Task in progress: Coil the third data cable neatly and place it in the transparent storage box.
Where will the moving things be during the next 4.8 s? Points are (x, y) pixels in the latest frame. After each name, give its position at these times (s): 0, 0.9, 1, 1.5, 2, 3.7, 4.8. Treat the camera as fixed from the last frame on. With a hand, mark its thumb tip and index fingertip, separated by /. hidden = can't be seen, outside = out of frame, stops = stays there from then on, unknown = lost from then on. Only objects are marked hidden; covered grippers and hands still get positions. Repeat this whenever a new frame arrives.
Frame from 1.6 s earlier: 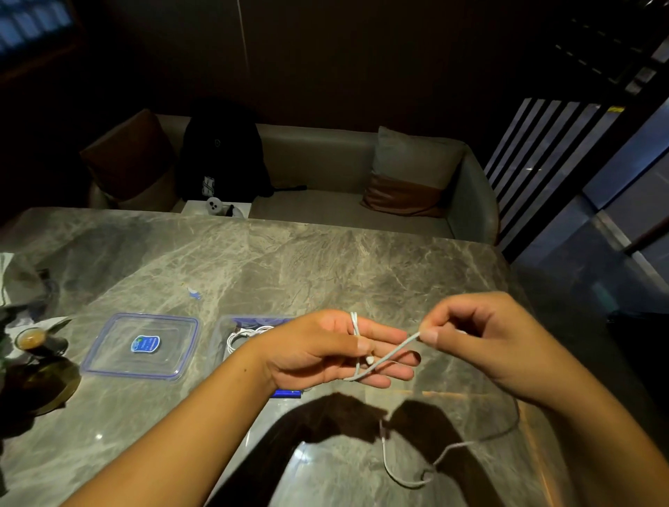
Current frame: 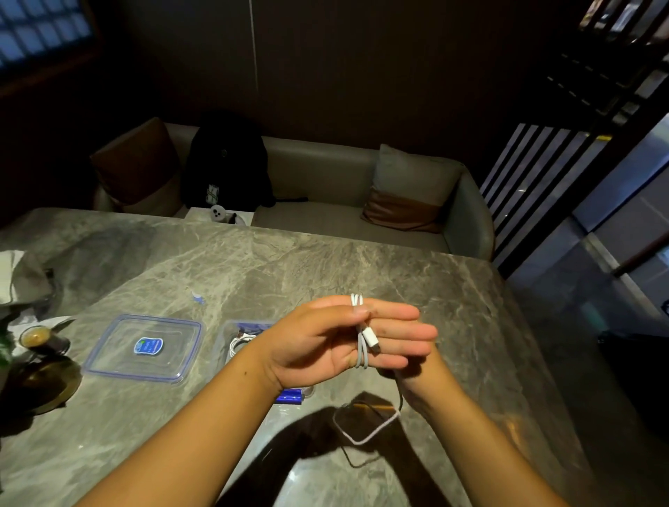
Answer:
white data cable: (362, 345) (351, 335) (347, 334) (364, 352) (403, 361) (379, 337) (392, 383)
left hand: (378, 311)/(416, 317) (356, 303)/(386, 305) (352, 301)/(380, 305) (361, 317)/(405, 338) (411, 360)/(448, 347) (395, 298)/(429, 307) (408, 350)/(433, 377)
right hand: (365, 342)/(372, 350) (360, 388)/(351, 385) (365, 392)/(354, 390) (418, 324)/(413, 337) (395, 287)/(391, 298) (364, 369)/(363, 390) (413, 317)/(418, 326)

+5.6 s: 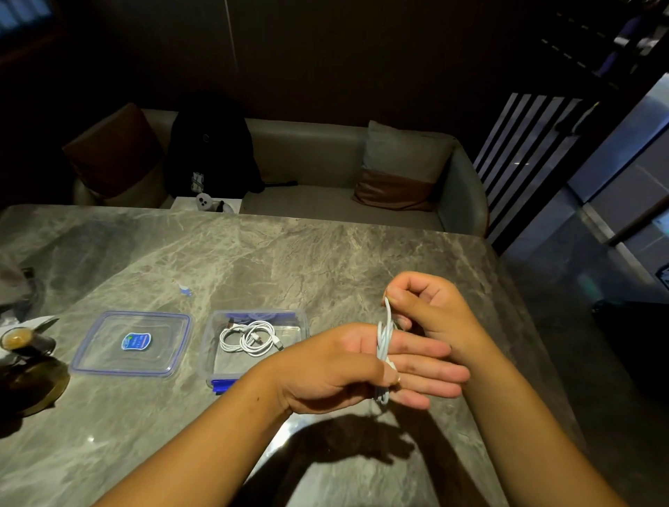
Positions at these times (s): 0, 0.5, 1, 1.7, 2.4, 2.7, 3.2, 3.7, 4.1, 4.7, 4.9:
white data cable: (384, 351) (350, 321) (335, 318) (376, 357) (367, 349) (367, 352) (369, 344) (379, 339) (382, 335) (369, 336) (367, 337)
left hand: (399, 380)/(454, 353) (373, 326)/(405, 297) (352, 321)/(378, 296) (402, 366)/(428, 368) (381, 313)/(428, 357) (379, 312)/(421, 345) (393, 345)/(410, 351) (404, 326)/(409, 338) (385, 318)/(384, 316) (363, 317)/(365, 319) (362, 318)/(363, 321)
right hand: (380, 288)/(391, 310) (349, 342)/(343, 364) (370, 369)/(361, 379) (372, 312)/(379, 307) (373, 303)/(375, 308) (370, 303)/(366, 311) (373, 309)/(370, 318) (386, 303)/(383, 313) (392, 300)/(387, 306) (406, 302)/(378, 312) (397, 321)/(374, 316)

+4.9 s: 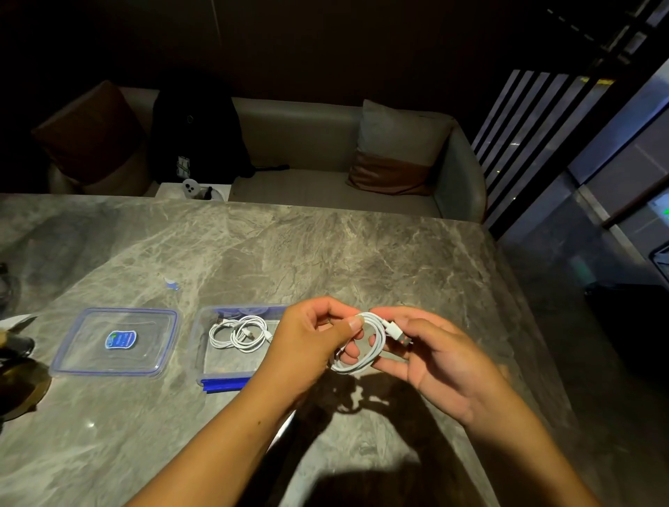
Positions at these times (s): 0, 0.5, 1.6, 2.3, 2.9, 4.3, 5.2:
white data cable: (363, 341) (363, 352) (360, 354) (361, 326) (357, 330) (337, 333) (293, 336)
left hand: (357, 320)/(358, 323) (366, 325)/(367, 328) (364, 355)/(360, 334) (329, 330)/(350, 333) (334, 344)/(365, 324) (327, 320)/(341, 309) (278, 336)/(284, 331)
right hand: (394, 325)/(369, 319) (368, 343)/(359, 332) (375, 339)/(369, 351) (400, 311)/(393, 323) (372, 312)/(359, 320) (363, 319)/(360, 328) (308, 333)/(310, 343)

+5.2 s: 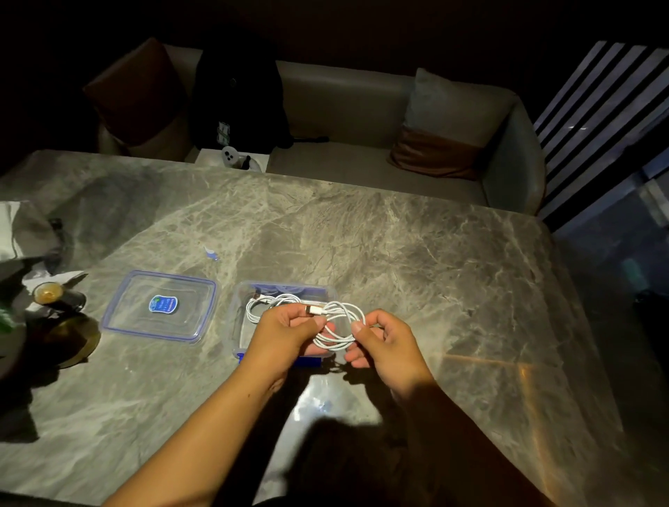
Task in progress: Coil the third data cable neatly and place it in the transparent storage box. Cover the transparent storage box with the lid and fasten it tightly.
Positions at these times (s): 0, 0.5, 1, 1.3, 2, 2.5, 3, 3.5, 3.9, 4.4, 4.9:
white data cable: (338, 324) (293, 308) (300, 312) (303, 312) (304, 314) (303, 314) stops
left hand: (322, 322)/(328, 318) (270, 301)/(276, 300) (275, 307)/(283, 304) (283, 313)/(288, 315) (288, 316)/(281, 315) (285, 314)/(280, 314) (287, 312)/(282, 312) (287, 312)/(281, 305) (287, 336)/(291, 311) (230, 328)/(226, 297) (142, 324)/(137, 302)
right hand: (353, 323)/(354, 334) (303, 307)/(302, 316) (309, 304)/(313, 314) (320, 313)/(325, 310) (315, 316)/(323, 310) (309, 306)/(317, 311) (314, 315)/(318, 310) (306, 315)/(323, 305) (312, 334)/(326, 309) (252, 333)/(265, 306) (182, 325)/(205, 304)

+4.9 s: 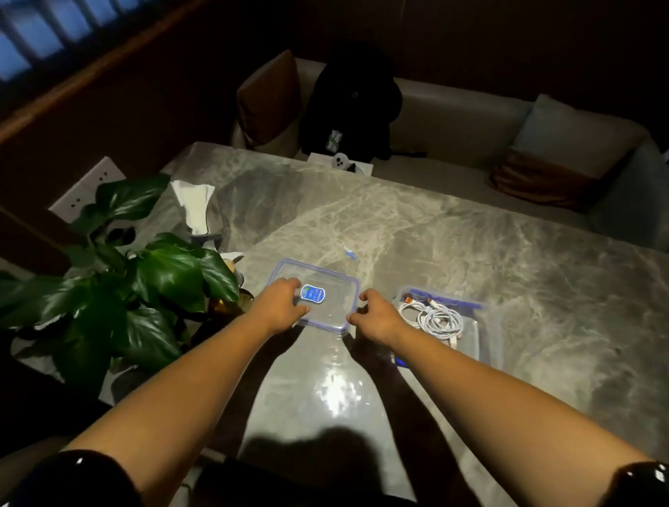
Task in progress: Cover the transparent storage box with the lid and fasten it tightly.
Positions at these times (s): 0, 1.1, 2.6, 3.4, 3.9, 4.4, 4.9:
white data cable: (440, 321) (440, 321) (440, 321) (440, 321) (446, 316) (466, 330) (481, 328)
transparent lid with blue label: (311, 295) (340, 275) (447, 326) (446, 326) (446, 321) (463, 335) (469, 334)
transparent storage box with blue latches: (447, 332) (447, 332) (447, 332) (447, 332) (451, 332) (465, 344) (472, 342)
left hand: (309, 309)/(300, 287) (310, 269)/(289, 252) (414, 309)/(403, 292) (411, 313)/(401, 298) (412, 329)/(402, 334) (470, 381)/(466, 395) (466, 368)/(470, 403)
right hand: (348, 316)/(360, 299) (379, 285)/(398, 268) (496, 341)/(496, 332) (497, 338)/(503, 324) (494, 336)/(505, 337) (484, 346)/(497, 353) (489, 350)/(493, 355)

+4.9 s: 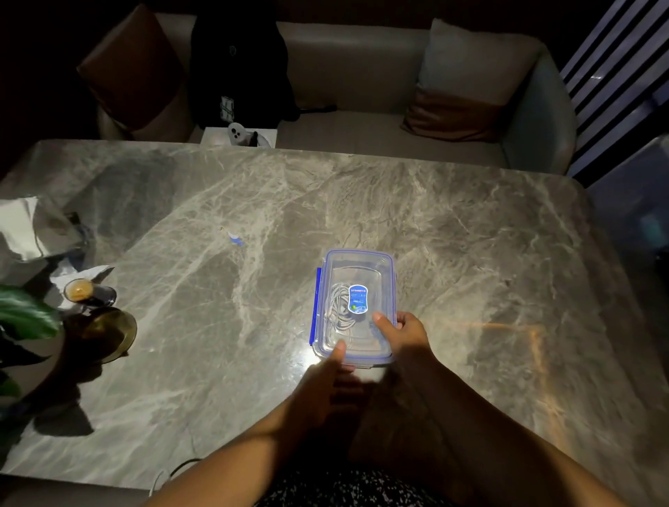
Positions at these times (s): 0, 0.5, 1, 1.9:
transparent lid with blue label: (358, 302) (357, 300) (358, 288) (361, 291)
transparent storage box with blue latches: (354, 312) (355, 310) (358, 298) (361, 300)
left hand: (344, 341)/(358, 372) (337, 326)/(329, 324) (339, 315)/(327, 306) (336, 307)/(328, 282)
right hand: (373, 315)/(382, 318) (371, 314)/(380, 319) (380, 302)/(393, 304) (388, 307)/(390, 295)

